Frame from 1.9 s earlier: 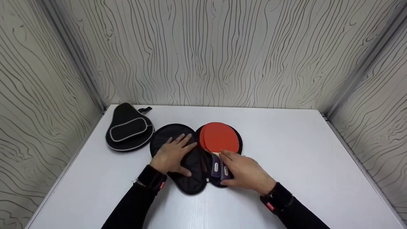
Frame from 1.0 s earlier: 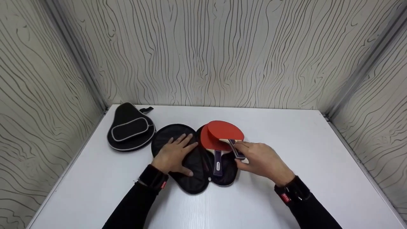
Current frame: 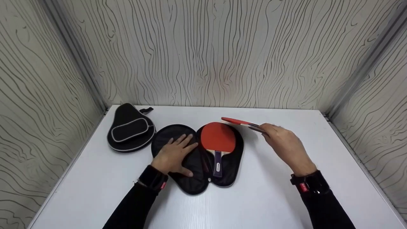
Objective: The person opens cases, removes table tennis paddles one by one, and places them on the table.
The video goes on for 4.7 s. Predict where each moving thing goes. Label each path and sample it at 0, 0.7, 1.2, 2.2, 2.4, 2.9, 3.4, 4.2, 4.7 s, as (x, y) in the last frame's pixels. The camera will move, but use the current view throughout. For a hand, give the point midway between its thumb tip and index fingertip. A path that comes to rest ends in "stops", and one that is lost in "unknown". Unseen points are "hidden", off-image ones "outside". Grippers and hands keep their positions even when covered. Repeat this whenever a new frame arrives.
red table tennis paddle: (245, 123) (265, 114) (283, 114) (303, 118) (306, 119) (307, 120) (307, 122) stops
right hand: (266, 136) (290, 129) (305, 129) (323, 133) (322, 135) (321, 138) (322, 143) (322, 149) (309, 141)

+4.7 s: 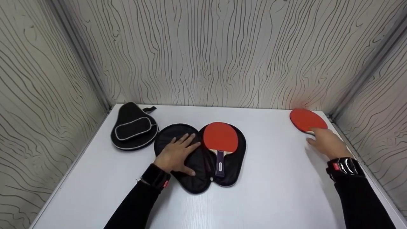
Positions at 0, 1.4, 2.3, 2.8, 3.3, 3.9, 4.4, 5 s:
red table tennis paddle: (221, 144) (221, 144) (221, 144) (221, 144) (220, 143) (220, 142) (220, 140) (222, 136)
right hand: (312, 142) (258, 146) (232, 166) (224, 176) (221, 174) (222, 171) (222, 166) (228, 153)

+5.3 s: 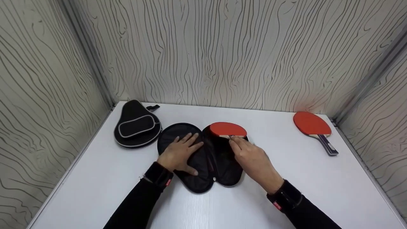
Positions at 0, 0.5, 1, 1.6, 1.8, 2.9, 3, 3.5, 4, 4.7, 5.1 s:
red table tennis paddle: (230, 134) (235, 130) (250, 123) (264, 121) (268, 120) (279, 124) (279, 124) (280, 125) stops
right hand: (240, 149) (252, 142) (265, 136) (279, 134) (282, 134) (288, 141) (288, 142) (291, 145) unknown

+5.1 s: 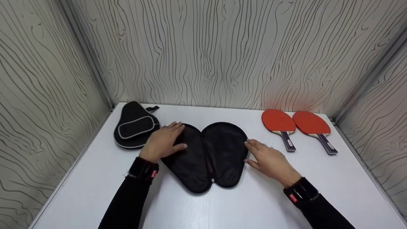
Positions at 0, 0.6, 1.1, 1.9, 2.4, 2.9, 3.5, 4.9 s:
left hand: (190, 141) (172, 137) (174, 138) (185, 123) (191, 123) (205, 135) (203, 144) (206, 150)
right hand: (251, 157) (248, 169) (247, 170) (244, 170) (240, 172) (237, 172) (235, 173) (217, 190)

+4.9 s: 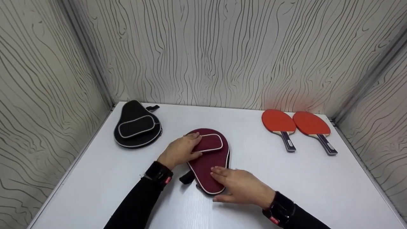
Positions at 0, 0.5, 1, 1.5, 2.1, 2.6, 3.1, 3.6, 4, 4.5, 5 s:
maroon paddle case with black lining: (208, 158) (211, 154) (221, 142) (232, 131) (238, 127) (241, 128) stops
black paddle case with white trim: (137, 125) (137, 125) (137, 125) (137, 125) (137, 125) (137, 125) (137, 125) (137, 125) (137, 125) (139, 125) (145, 129)
right hand: (218, 190) (221, 183) (229, 170) (236, 157) (240, 152) (244, 152) stops

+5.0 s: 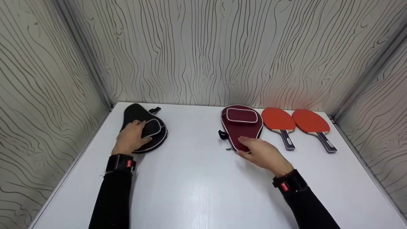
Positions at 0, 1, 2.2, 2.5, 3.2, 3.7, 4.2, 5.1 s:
black paddle case with white trim: (144, 129) (159, 136) (179, 148) (182, 149) (192, 154) (190, 152) stops
left hand: (153, 135) (169, 142) (189, 153) (192, 154) (201, 155) stops
right hand: (243, 152) (235, 154) (223, 159) (221, 161) unknown

